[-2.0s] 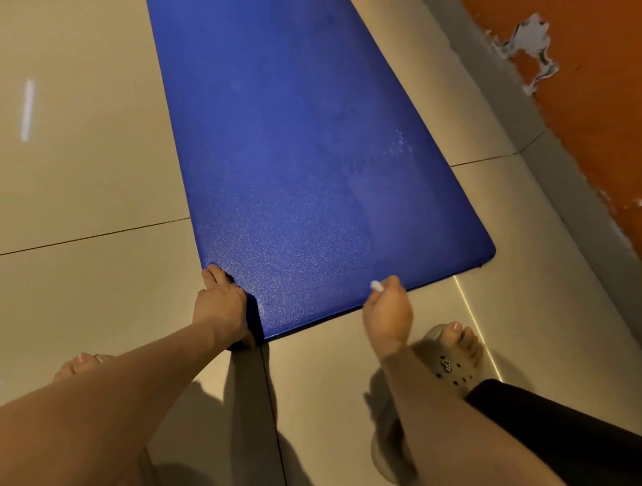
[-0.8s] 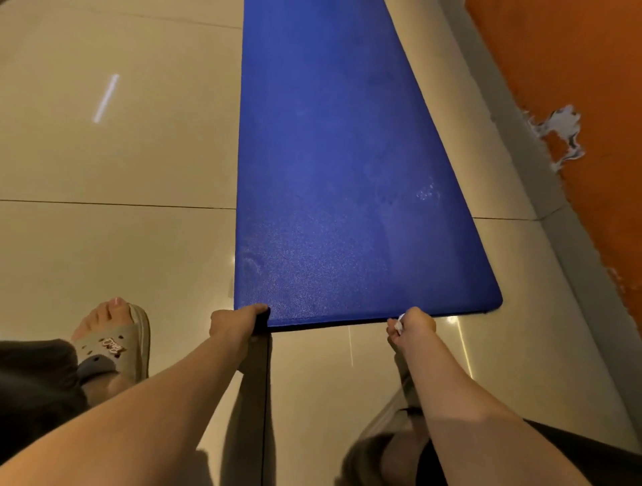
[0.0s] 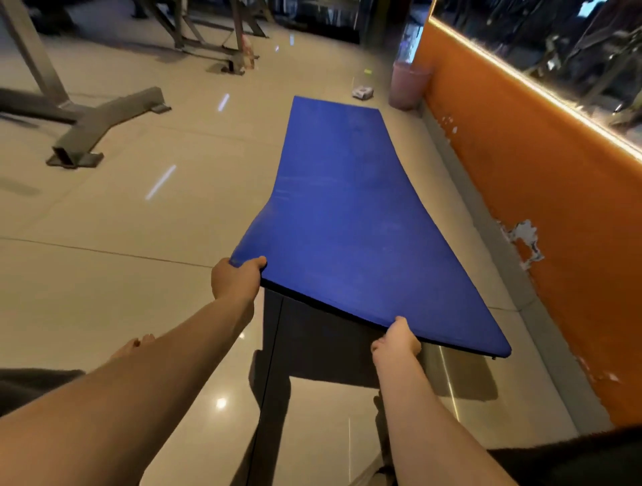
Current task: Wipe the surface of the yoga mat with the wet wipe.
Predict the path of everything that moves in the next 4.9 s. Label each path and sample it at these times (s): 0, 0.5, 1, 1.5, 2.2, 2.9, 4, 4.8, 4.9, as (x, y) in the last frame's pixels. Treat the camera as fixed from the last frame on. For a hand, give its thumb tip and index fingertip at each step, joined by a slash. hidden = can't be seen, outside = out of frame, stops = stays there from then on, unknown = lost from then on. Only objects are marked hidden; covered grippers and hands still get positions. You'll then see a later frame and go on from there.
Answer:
blue yoga mat: (346, 198) (314, 179) (228, 194) (191, 193) (184, 208) (198, 212) (201, 235) stops
white wet wipe: hidden hidden hidden hidden (222, 343) (230, 358) (184, 350) (172, 355) (193, 359)
left hand: (263, 258)/(251, 261) (164, 198)/(148, 199) (152, 303)/(143, 319) (108, 317)/(97, 323) (99, 325)/(70, 338) (118, 329)/(96, 340) (166, 349)/(134, 310) stops
right hand: (391, 323)/(390, 327) (319, 293)/(318, 295) (213, 323)/(217, 324) (233, 307)/(231, 325) (220, 321)/(220, 334) (229, 331)/(228, 348) (189, 348)/(187, 348) (177, 352)/(177, 349) (195, 354)/(199, 358)

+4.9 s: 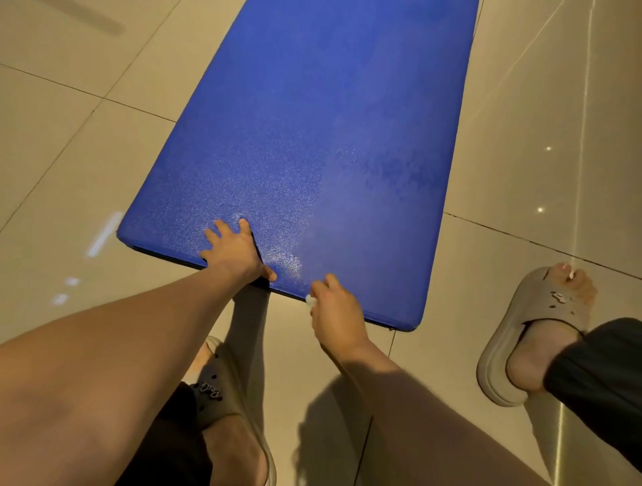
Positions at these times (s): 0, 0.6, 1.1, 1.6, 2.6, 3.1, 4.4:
white wet wipe: (311, 301) (339, 301) (317, 296) (369, 313) (438, 237) (430, 250) (417, 231)
left hand: (277, 277)/(241, 220) (278, 276)/(240, 218) (277, 275)/(240, 219) (278, 277)/(239, 220) (342, 290)/(322, 210) stops
right hand: (314, 296)/(317, 299) (345, 302)/(343, 302) (323, 297)/(320, 297) (375, 310)/(371, 312) (438, 235)/(438, 243) (430, 244)/(432, 249) (423, 228)/(425, 230)

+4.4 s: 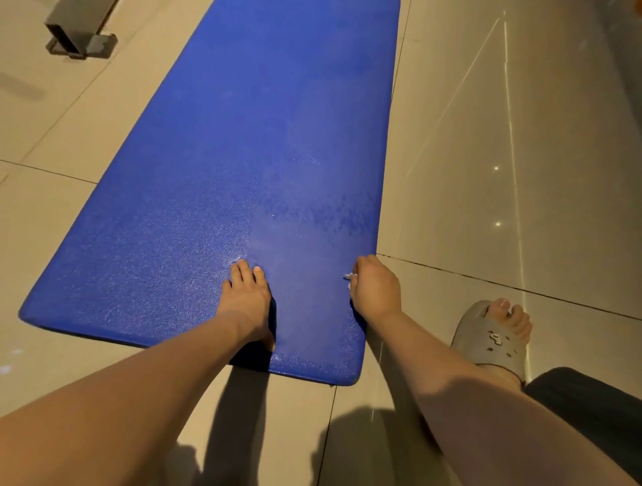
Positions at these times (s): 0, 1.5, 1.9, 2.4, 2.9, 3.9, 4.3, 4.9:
white wet wipe: (350, 278) (301, 355) (320, 292) (319, 284) (308, 282) (241, 351) (271, 288) (246, 305)
left hand: (278, 345)/(253, 263) (274, 341)/(252, 263) (274, 346)/(254, 266) (223, 351)/(179, 279) (217, 345)/(177, 279) (211, 340)/(179, 278) (217, 343)/(179, 278) (223, 337)/(184, 278)
right hand: (356, 274)/(358, 275) (307, 354)/(308, 352) (319, 287)/(329, 294) (321, 278)/(329, 279) (308, 278)/(319, 281) (246, 351)/(256, 354) (275, 292)/(285, 299) (247, 303)/(259, 310)

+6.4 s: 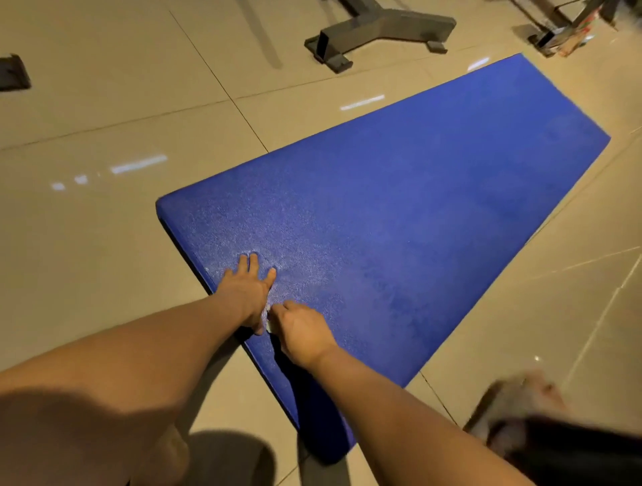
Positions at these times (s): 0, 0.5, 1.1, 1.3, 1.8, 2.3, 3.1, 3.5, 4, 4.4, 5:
white wet wipe: (268, 319) (356, 275) (334, 268) (367, 245) (336, 302) (335, 325) (350, 332) (381, 302) (404, 290) (376, 347) (381, 364)
left hand: (264, 330)/(273, 262) (257, 332)/(270, 263) (318, 357)/(273, 288) (317, 356)/(273, 288) (317, 357)/(271, 289) (317, 356)/(271, 289) (355, 386)/(305, 350) (365, 391)/(301, 349) stops
right hand: (285, 327)/(281, 318) (361, 280)/(360, 278) (342, 272)/(338, 269) (375, 249)/(377, 242) (348, 305)/(343, 303) (343, 319)/(344, 321) (360, 329)/(357, 328) (386, 301)/(391, 305) (405, 289)/(409, 290) (384, 348)/(380, 346) (390, 368)/(383, 361)

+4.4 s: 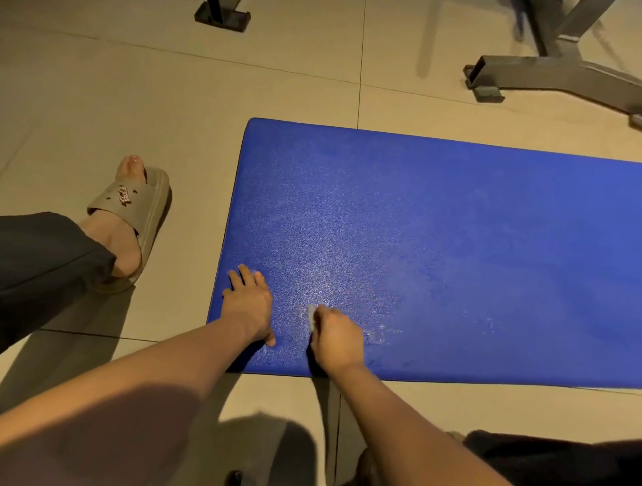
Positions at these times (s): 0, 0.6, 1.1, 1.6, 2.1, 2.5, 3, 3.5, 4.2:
white wet wipe: (313, 318) (305, 334) (325, 339) (380, 351) (348, 354) (311, 363) (371, 358) (387, 354) (380, 359)
left hand: (273, 344)/(253, 268) (276, 345)/(253, 269) (277, 345)/(254, 269) (277, 344)/(256, 267) (278, 340)/(262, 287) (277, 337)/(262, 282) (285, 341)/(272, 297) (328, 377)/(310, 315) (345, 416)/(325, 345)
right hand: (318, 323)/(319, 321) (308, 342)/(311, 335) (325, 345)/(328, 341) (378, 357)/(385, 351) (348, 364)/(351, 353) (313, 370)/(317, 356) (369, 361)/(372, 354) (390, 369)/(390, 359) (380, 366)/(382, 368)

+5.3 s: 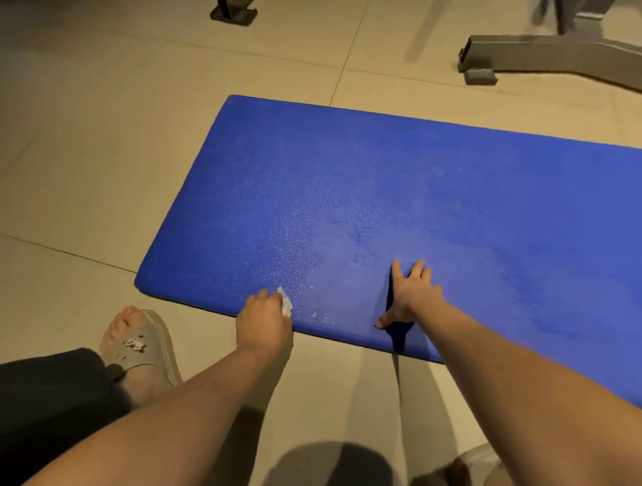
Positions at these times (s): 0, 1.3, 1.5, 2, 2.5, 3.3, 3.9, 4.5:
white wet wipe: (285, 302) (359, 314) (331, 297) (366, 300) (330, 282) (373, 271) (338, 252) (312, 242)
left hand: (286, 305)/(279, 302) (364, 328)/(360, 326) (336, 309)/(330, 306) (367, 313)/(365, 310) (330, 281)/(326, 283) (372, 280)/(369, 279) (343, 261)/(341, 263) (309, 240)/(304, 242)
right hand: (375, 327)/(399, 260) (400, 312)/(398, 239) (400, 315)/(396, 240) (399, 314)/(396, 239) (399, 314)/(396, 238) (399, 314)/(395, 239) (399, 314)/(397, 238) (414, 296)/(423, 222)

